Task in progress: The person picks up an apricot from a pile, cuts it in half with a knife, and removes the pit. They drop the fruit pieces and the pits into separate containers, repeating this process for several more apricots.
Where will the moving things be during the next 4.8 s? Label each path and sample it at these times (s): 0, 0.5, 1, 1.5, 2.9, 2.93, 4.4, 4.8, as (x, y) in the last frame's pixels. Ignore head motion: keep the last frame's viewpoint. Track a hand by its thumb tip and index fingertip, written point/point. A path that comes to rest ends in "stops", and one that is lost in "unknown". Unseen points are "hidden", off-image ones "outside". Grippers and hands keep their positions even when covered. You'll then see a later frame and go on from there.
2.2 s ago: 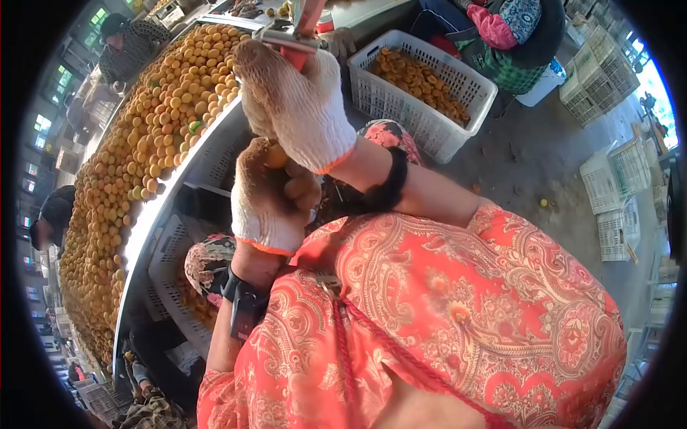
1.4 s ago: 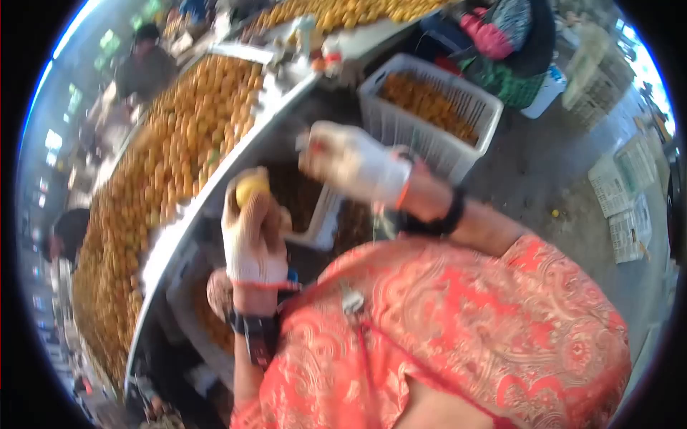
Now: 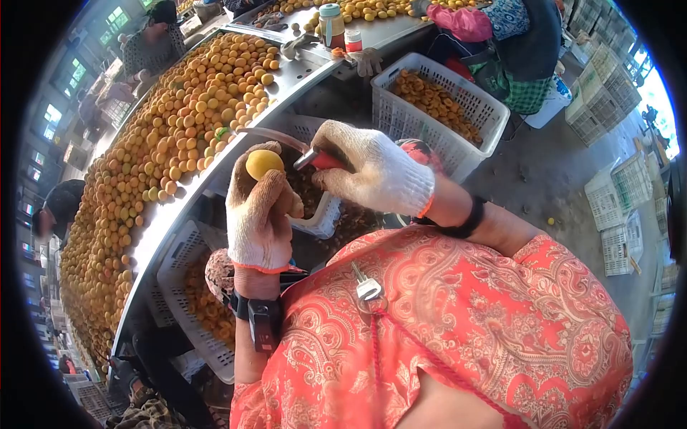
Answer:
red-handled curved knife: (307, 153) (308, 165) (314, 174) (314, 171) (310, 176) (312, 177) (396, 63) (384, 71)
yellow apricot: (264, 164) (264, 164) (265, 171) (263, 158) (264, 164) (264, 164) (307, 166) (316, 165)
left hand: (278, 175)/(276, 149) (278, 175)/(273, 152) (279, 179)/(269, 153) (271, 176)/(261, 137) (271, 168)/(260, 146) (269, 167)/(261, 146) (287, 157)/(310, 165) (291, 151)/(317, 157)
right hand: (321, 173)/(318, 155) (312, 185)/(318, 173) (315, 197)/(324, 192) (319, 192)/(321, 183) (312, 196)/(321, 184) (312, 196)/(320, 184) (340, 62)/(344, 97) (312, 86)/(331, 103)

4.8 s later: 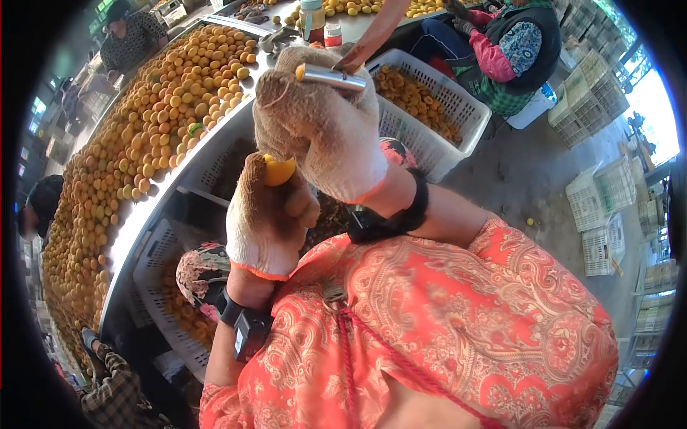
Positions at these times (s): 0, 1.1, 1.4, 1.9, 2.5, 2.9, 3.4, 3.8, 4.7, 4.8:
red-handled curved knife: (343, 69) (293, 95) (291, 84) (293, 64) (276, 134) (281, 83) (206, 183) (183, 170) (214, 201) (223, 202)
yellow apricot: (278, 169) hidden hidden hidden (270, 162) (233, 176) (190, 207) (176, 210) (185, 204) (187, 202)
left hand: (251, 154)/(280, 161) (274, 157)/(286, 159) (269, 156)/(282, 168) (287, 167)/(292, 169) (259, 165)/(273, 142) (206, 167)/(238, 152) (173, 202)/(193, 190) (127, 268)/(109, 267) (179, 208)/(182, 190) (185, 209)/(189, 188)
right hand: (259, 88)/(282, 106) (239, 107)/(251, 127) (239, 102)/(245, 120) (256, 78)/(257, 91) (272, 46)/(277, 73) (254, 110)/(257, 117) (206, 211)/(199, 210) (181, 196)/(180, 212) (221, 221)/(229, 203) (232, 219)/(236, 206)

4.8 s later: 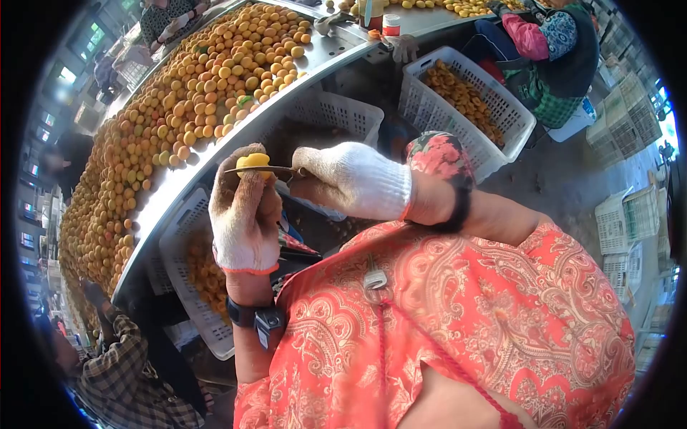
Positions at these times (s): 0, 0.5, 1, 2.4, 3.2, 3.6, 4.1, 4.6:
red-handled curved knife: (292, 171) (295, 171) (296, 169) (305, 152) (267, 149) (237, 177) (219, 183) (197, 156)
yellow apricot: (253, 165) (255, 168) (264, 171) (274, 142) (267, 170) (251, 200) (236, 230) (186, 246)
left hand: (253, 172)/(256, 151) (252, 167)/(261, 149) (259, 172)/(275, 156) (278, 150)/(273, 134) (238, 177)/(268, 159) (232, 183)/(252, 179) (217, 221)/(220, 195) (192, 254)/(182, 227)
right hand: (300, 189)/(305, 176) (307, 188)/(316, 173) (309, 180)/(318, 167) (313, 174)/(330, 154) (268, 185)/(276, 150) (242, 208)/(249, 182) (213, 205)/(217, 197) (187, 177)/(188, 171)

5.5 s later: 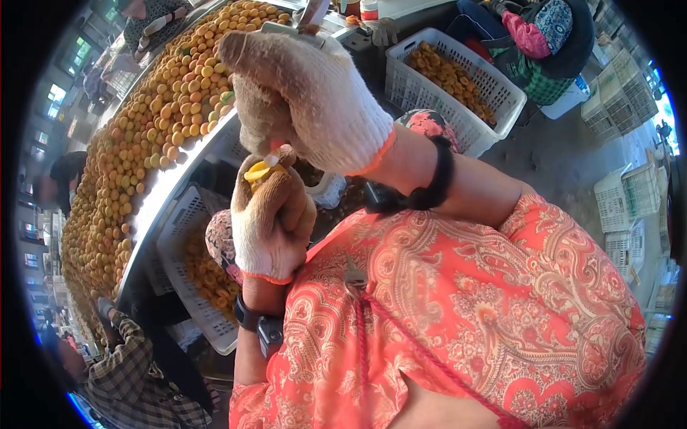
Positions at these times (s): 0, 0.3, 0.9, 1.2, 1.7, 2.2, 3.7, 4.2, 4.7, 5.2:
red-handled curved knife: (304, 29) (337, 17) (335, 36) (328, 49) (330, 56) (300, 96) (270, 135) (264, 100) (292, 86) (303, 118)
yellow apricot: (262, 173) (275, 167) (290, 147) (302, 139) (296, 135) (278, 150) hidden (265, 153) (213, 163) hidden
left hand: (282, 176)/(280, 159) (298, 166)/(294, 155) (313, 144)/(303, 129) (309, 144)/(303, 124) (312, 148)/(302, 123) (257, 127)/(293, 139) (255, 137)/(277, 130) (253, 137)/(262, 132) (203, 153)/(223, 148) (137, 208)/(135, 202)
right hand: (225, 56)/(252, 91) (281, 20)/(290, 53) (285, 46)/(299, 67) (295, 55)/(299, 72) (297, 58)/(307, 75) (264, 116)/(267, 110) (276, 148)/(280, 131) (255, 124)/(264, 118) (280, 102)/(291, 97) (303, 132)/(312, 127)

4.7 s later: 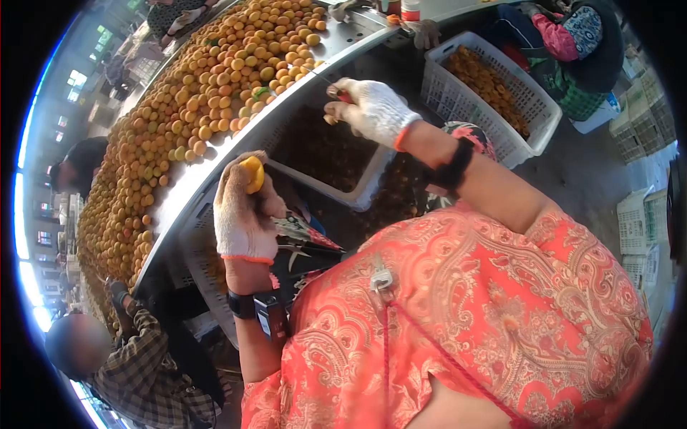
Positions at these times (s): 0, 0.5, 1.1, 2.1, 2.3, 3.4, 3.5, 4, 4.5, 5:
red-handled curved knife: (338, 91) (346, 125) (340, 133) (324, 140) (328, 148) (336, 135) (336, 137) (334, 143) (342, 89) (317, 131)
orange apricot: hidden hidden (201, 147) (279, 124) (279, 128) (304, 115) (309, 120) (301, 124) hidden hidden
left hand: (240, 163)/(261, 157) (161, 206)/(158, 199) (203, 154)/(195, 139) (292, 130)/(277, 116) (292, 133)/(272, 118) (287, 115)/(306, 106) (299, 121)/(317, 112) (273, 118)/(315, 116) (331, 119)/(335, 104) (316, 130)/(342, 133)
right hand: (325, 109)/(335, 103) (347, 141)/(354, 135) (341, 143)/(348, 141) (327, 158)/(336, 151) (326, 165)/(340, 163) (335, 153)/(348, 142) (337, 153)/(345, 137) (334, 156)/(345, 143) (328, 108)/(346, 110) (318, 148)/(330, 129)

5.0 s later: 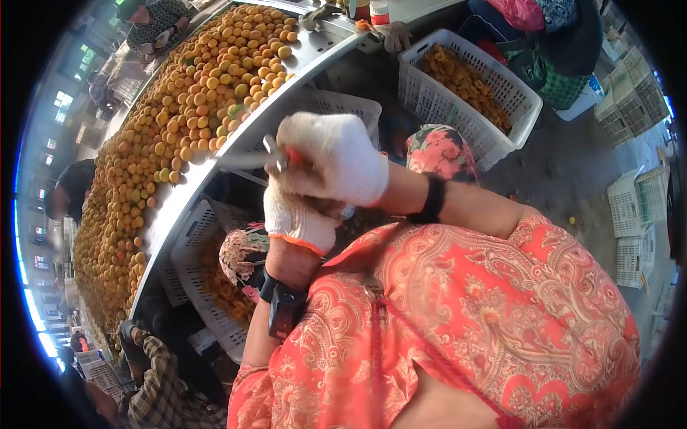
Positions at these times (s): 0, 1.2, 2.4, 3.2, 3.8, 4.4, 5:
red-handled curved knife: (276, 157) (369, 33) (312, 116) (315, 134) (282, 142) (294, 165) (295, 160)
orange apricot: hidden (326, 176) (181, 245) hidden hidden hidden hidden
yellow-orange apricot: hidden hidden hidden (187, 153) (236, 147) (246, 156) (256, 134)
left hand: (281, 151)/(308, 151) (314, 145)/(320, 163) (165, 229)/(172, 233) (192, 157)/(182, 148) (238, 159)/(235, 130) (254, 164)/(239, 138) (234, 142)/(265, 128)
right hand: (278, 173)/(289, 152) (316, 36)/(314, 61) (306, 137)/(315, 125) (313, 147)/(321, 152) (281, 158)/(290, 154) (289, 186)/(306, 177) (295, 178)/(310, 167)

